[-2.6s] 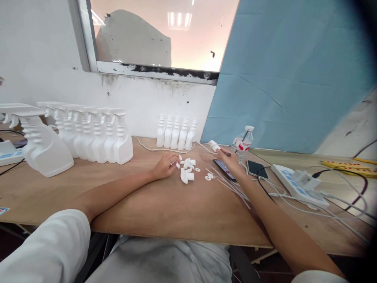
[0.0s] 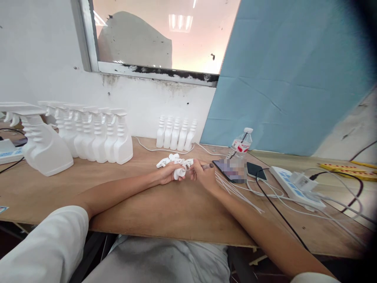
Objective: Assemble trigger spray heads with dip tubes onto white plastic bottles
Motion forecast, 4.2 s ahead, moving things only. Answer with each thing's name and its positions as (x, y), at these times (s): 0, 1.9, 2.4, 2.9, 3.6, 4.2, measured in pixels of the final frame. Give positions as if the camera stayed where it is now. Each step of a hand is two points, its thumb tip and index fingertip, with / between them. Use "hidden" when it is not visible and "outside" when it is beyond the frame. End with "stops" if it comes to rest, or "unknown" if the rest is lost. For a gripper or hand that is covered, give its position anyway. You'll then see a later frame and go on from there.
white trigger spray head: (180, 173) hidden (185, 183) stops
thin metal screwdriver: (204, 166) (216, 155) (215, 156) (215, 157) stops
bunch of small white washers: (207, 176) (207, 176) (207, 176) (207, 176) (203, 171) (202, 171)
right hand: (193, 160)/(191, 170) (208, 156)/(216, 170) (211, 153)/(216, 166) (208, 155)/(214, 168) (205, 155)/(210, 167) (204, 155)/(207, 167)

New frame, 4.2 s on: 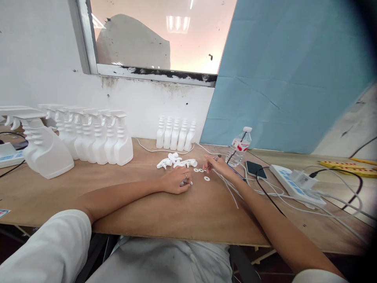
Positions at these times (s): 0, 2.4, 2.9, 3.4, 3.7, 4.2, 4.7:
white trigger spray head: (186, 182) (176, 169) stops
thin metal screwdriver: (213, 159) (216, 163) (214, 163) (206, 167) stops
left hand: (188, 186)/(189, 183) (205, 189)/(209, 173) (203, 182)/(197, 176) (202, 184)/(198, 179) (200, 183)/(199, 178) (197, 178)/(196, 176) (193, 178)/(192, 176)
right hand: (203, 155)/(208, 167) (206, 161)/(211, 164) (215, 159)/(218, 161) (207, 159)/(207, 163) stops

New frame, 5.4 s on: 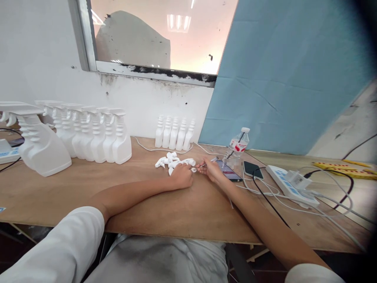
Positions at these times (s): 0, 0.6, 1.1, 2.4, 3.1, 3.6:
thin metal screwdriver: (201, 167) (204, 165) (218, 160) (220, 159) (211, 156) (214, 153)
bunch of small white washers: (194, 170) (200, 164) (211, 159) (213, 157) (204, 153) (209, 150)
left hand: (191, 177)/(190, 176) (193, 174)/(200, 162) (203, 171)/(205, 167) (196, 173)/(198, 174) (199, 151)/(201, 150) (204, 147)/(207, 145)
right hand: (203, 158)/(203, 162) (205, 161)/(206, 160) (218, 157)/(222, 157) (224, 157)/(224, 161) (212, 155)/(215, 156) (219, 150)/(219, 153)

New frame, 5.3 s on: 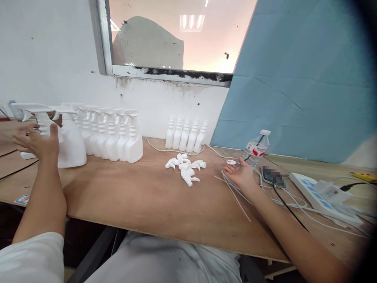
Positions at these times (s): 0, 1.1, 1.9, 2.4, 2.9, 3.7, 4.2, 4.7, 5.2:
white plastic spray bottle: (50, 135) (65, 133) (64, 134) (113, 145) (184, 163) (185, 170) (185, 169) (183, 165) (184, 159)
white trigger spray head: (33, 111) (50, 110) (50, 110) (118, 125) (212, 145) (212, 171) (211, 171) (208, 161) (207, 148)
thin metal screwdriver: (237, 164) (237, 164) (236, 164) (230, 162) (226, 159) (220, 158) (220, 158) (219, 155) (223, 154)
bunch of small white washers: (231, 162) (230, 163) (229, 163) (226, 159) (222, 156) (216, 156) (216, 156) (214, 152) (214, 149)
left hand: (63, 129)/(45, 127) (90, 142)/(57, 128) (80, 142)/(56, 128) unknown
right hand: (237, 159)/(237, 162) (236, 160)/(236, 162) (236, 159)/(236, 162) (231, 156)/(232, 160) (228, 151)/(229, 157) (226, 153)/(222, 156) (225, 154)/(223, 157) (223, 156)/(220, 153) (213, 161)/(217, 147)

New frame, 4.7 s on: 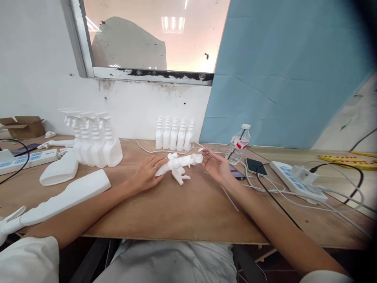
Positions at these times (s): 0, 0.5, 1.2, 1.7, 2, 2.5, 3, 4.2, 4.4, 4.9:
white plastic spray bottle: (172, 164) (172, 159) (174, 163) (176, 163) (169, 183) (150, 145) (141, 130) (153, 134) stops
white trigger spray head: (195, 159) (192, 146) (201, 147) (207, 147) (214, 145) (240, 141) (237, 131) (207, 141) (205, 141) (210, 139)
thin metal screwdriver: (206, 152) (208, 150) (213, 151) (216, 151) (219, 143) (224, 128) hidden hidden hidden (224, 157)
bunch of small white washers: (201, 149) (201, 146) (200, 141) (205, 142) (202, 142) (229, 130) hidden hidden hidden hidden
thin translucent dip tube: hidden hidden hidden hidden hidden (205, 140) (205, 151) (193, 173) (193, 172) (203, 172)
left hand: (163, 171)/(170, 160) (166, 167)/(170, 156) (168, 173)/(167, 162) (171, 175)/(171, 162) (166, 172)/(174, 178) unknown
right hand: (210, 152)/(207, 150) (200, 158)/(202, 144) (197, 155)/(205, 145) (200, 155)/(211, 146) (207, 155)/(210, 145) (231, 145)/(239, 136) (233, 139)/(237, 136) (209, 150)/(206, 150) (209, 149)/(204, 150) (212, 147)/(206, 147)

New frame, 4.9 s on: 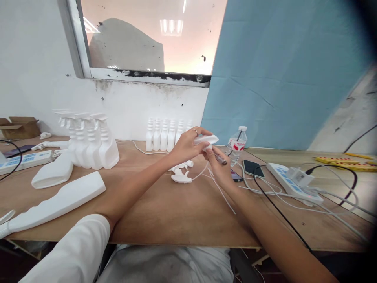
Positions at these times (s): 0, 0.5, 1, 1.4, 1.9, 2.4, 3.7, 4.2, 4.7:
white trigger spray head: (206, 141) (206, 142) (211, 145) (211, 144) (219, 146) (189, 121) (169, 172) stops
thin metal screwdriver: (220, 159) (222, 161) (224, 165) (225, 165) (228, 163) (234, 159) (202, 177) (199, 181) (198, 179)
left hand: (208, 143)/(211, 137) (210, 148)/(213, 137) (213, 150)/(218, 142) (214, 150)/(220, 141) (216, 150)/(225, 141) (195, 122)/(190, 115) (171, 163)/(175, 167) (172, 164)/(171, 166) (173, 165)/(171, 167)
right hand: (208, 149)/(203, 149) (208, 151)/(207, 156) (206, 153)/(207, 156) (206, 153)/(209, 157) (215, 150)/(216, 157) (219, 147)/(221, 153) (189, 174)/(188, 172) (189, 178)/(180, 173) (187, 179)/(178, 176)

